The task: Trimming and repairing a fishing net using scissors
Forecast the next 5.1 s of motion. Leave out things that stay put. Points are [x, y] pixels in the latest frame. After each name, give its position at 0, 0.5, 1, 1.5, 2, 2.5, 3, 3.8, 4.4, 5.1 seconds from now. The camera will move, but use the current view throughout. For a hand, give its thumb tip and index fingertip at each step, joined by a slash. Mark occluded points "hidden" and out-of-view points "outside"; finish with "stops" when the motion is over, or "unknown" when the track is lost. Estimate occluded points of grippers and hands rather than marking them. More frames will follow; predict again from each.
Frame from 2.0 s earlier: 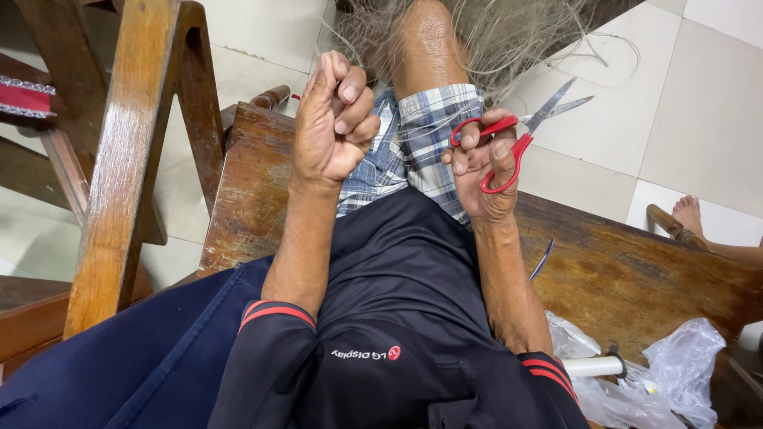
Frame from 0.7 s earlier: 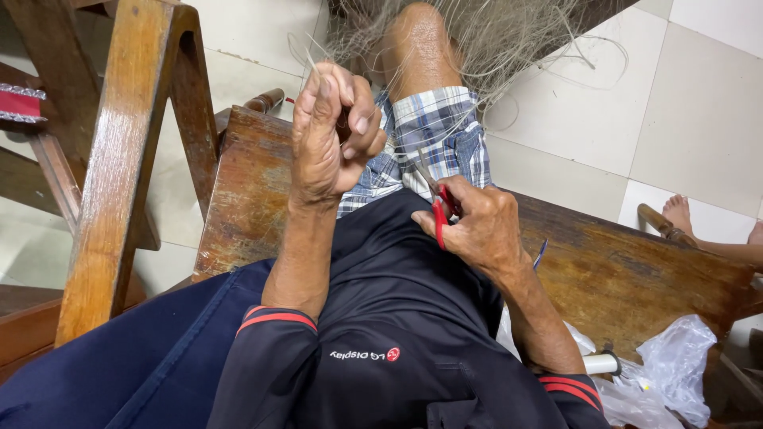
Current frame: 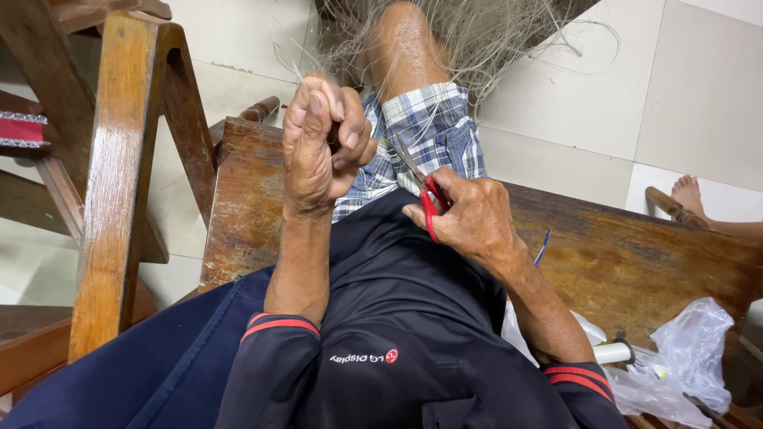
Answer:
right hand: [408, 212]/[435, 189] [397, 210]/[421, 182] [394, 209]/[432, 201] [386, 220]/[418, 200] [390, 209]/[432, 188] [397, 204]/[442, 186] [396, 202]/[439, 182] [400, 211]/[446, 193] [400, 212]/[442, 185] [402, 205]/[443, 183]

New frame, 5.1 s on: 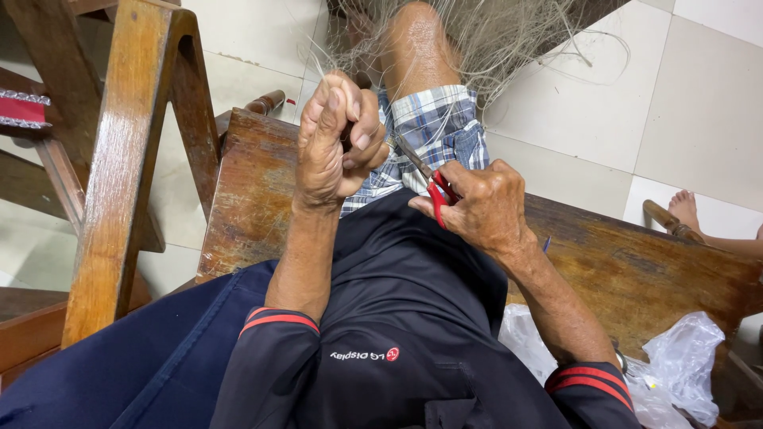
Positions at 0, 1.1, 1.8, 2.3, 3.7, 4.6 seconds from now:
red-handled scissors: [430, 179] [429, 184] [423, 193] [427, 188] [435, 184] [438, 184]
strand of clear fishing line: [325, 77] [315, 74] [325, 74] [329, 80] [313, 75] [307, 71]
left hand: [339, 91]/[354, 115] [325, 87]/[343, 109] [334, 80]/[349, 101] [341, 84]/[355, 108] [325, 81]/[341, 102] [308, 81]/[327, 97]
right hand: [409, 205]/[450, 185] [410, 216]/[451, 201] [407, 232]/[420, 208] [408, 228]/[424, 200] [408, 212]/[451, 189] [422, 202]/[452, 190]

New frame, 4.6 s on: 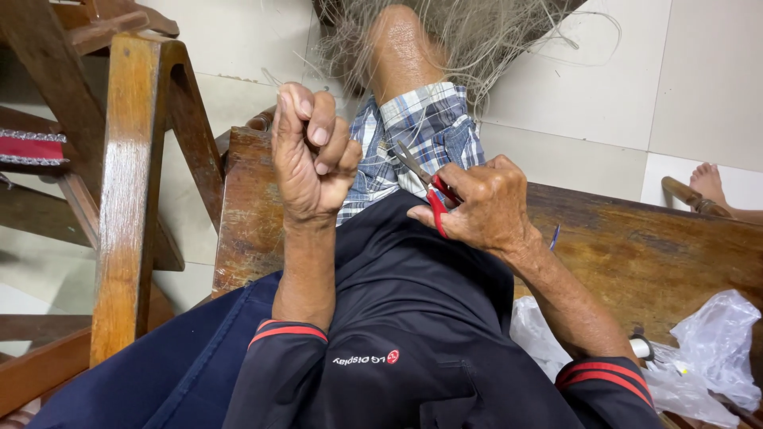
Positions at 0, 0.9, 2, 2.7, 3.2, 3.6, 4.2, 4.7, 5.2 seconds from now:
right hand: [414, 203]/[443, 189] [395, 212]/[426, 189] [420, 214]/[444, 197] [428, 207]/[459, 194] [431, 207]/[459, 192] [433, 202]/[460, 187] [430, 205]/[458, 191] [432, 202]/[462, 191] [431, 209]/[463, 193]

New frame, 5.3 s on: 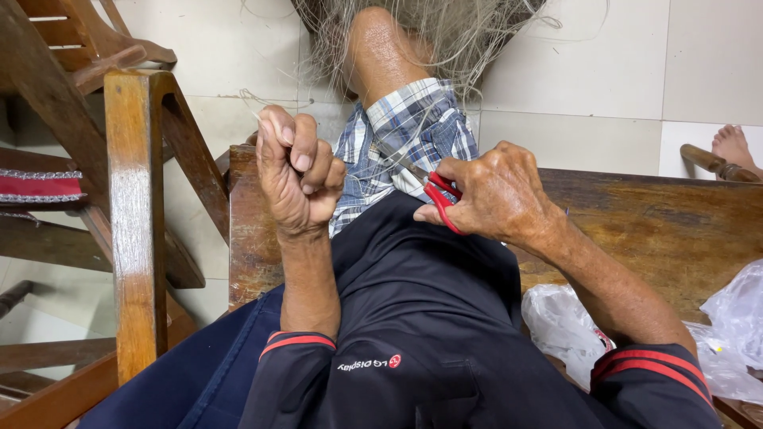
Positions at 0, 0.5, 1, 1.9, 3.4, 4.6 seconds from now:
red-handled scissors: [427, 181] [433, 188] [426, 181] [442, 191] [575, 138] [669, 131]
strand of clear fishing line: [260, 114] [260, 114] [259, 114] [251, 101] [418, 142] [439, 132]
left hand: [266, 125]/[283, 140] [265, 124]/[283, 139] [266, 123]/[283, 138] [240, 116]/[256, 128] [327, 118]/[344, 123] [338, 123]/[349, 124]
right hand: [420, 209]/[452, 187] [431, 218]/[461, 198] [421, 209]/[455, 194] [430, 221]/[458, 202] [557, 156]/[546, 118] [651, 136]/[643, 106]

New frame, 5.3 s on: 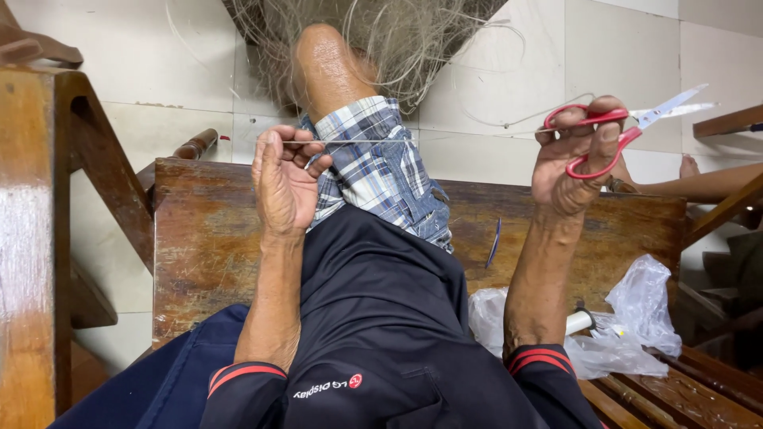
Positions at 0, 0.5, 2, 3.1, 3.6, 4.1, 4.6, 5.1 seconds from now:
red-handled scissors: [627, 125] [607, 114] [478, 178] [510, 155] [553, 157] [588, 147] [592, 143] [563, 145]
strand of clear fishing line: [399, 139] [421, 167] [386, 166] [408, 166] [435, 174] [445, 177] [446, 179] [436, 180]
left hand: [273, 136]/[289, 134] [302, 148]/[319, 143] [339, 157]/[356, 147] [347, 158]/[364, 153] [364, 162]/[381, 164] [367, 161]/[380, 167] stops
right hand: [611, 126]/[600, 105] [604, 111]/[587, 94] [457, 189]/[453, 156] [507, 164]/[485, 132] [560, 179]/[527, 139] [613, 178]/[574, 129] [611, 167]/[578, 121] [581, 163]/[544, 123]

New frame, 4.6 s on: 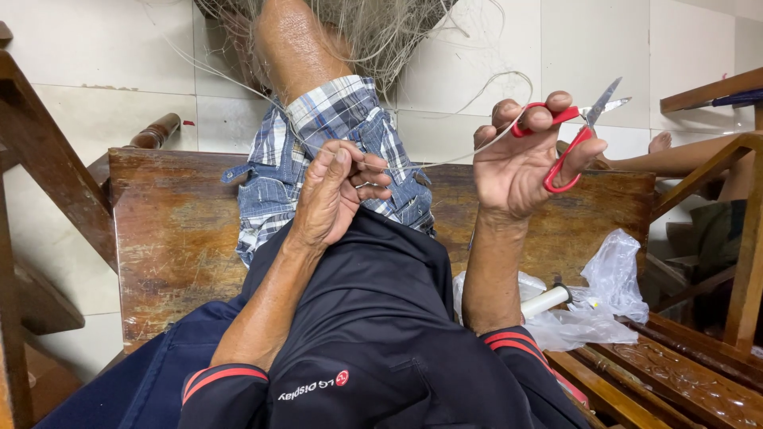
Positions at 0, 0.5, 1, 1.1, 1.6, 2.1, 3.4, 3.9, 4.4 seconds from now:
red-handled scissors: [578, 124] [548, 126] [522, 134] [524, 138] [532, 151] [541, 154] [521, 140] [499, 209] [480, 193]
strand of clear fishing line: [429, 164] [419, 166] [411, 164] [413, 166] [427, 164] [434, 180] [418, 170] [407, 166] [412, 174]
left hand: [343, 151]/[358, 156] [344, 152]/[359, 157] [336, 151]/[350, 156] [338, 150]/[352, 155] [378, 142]/[401, 154] [418, 172]/[426, 192] [410, 173]/[411, 173] [404, 165]/[407, 167] [407, 178]/[408, 178]
right hand: [597, 148]/[565, 101] [566, 144]/[529, 103] [523, 153]/[491, 117] [524, 156]/[493, 120] [529, 174]/[495, 143] [536, 180]/[506, 147] [511, 162]/[482, 135] [456, 224]/[469, 190] [476, 188]/[498, 177]

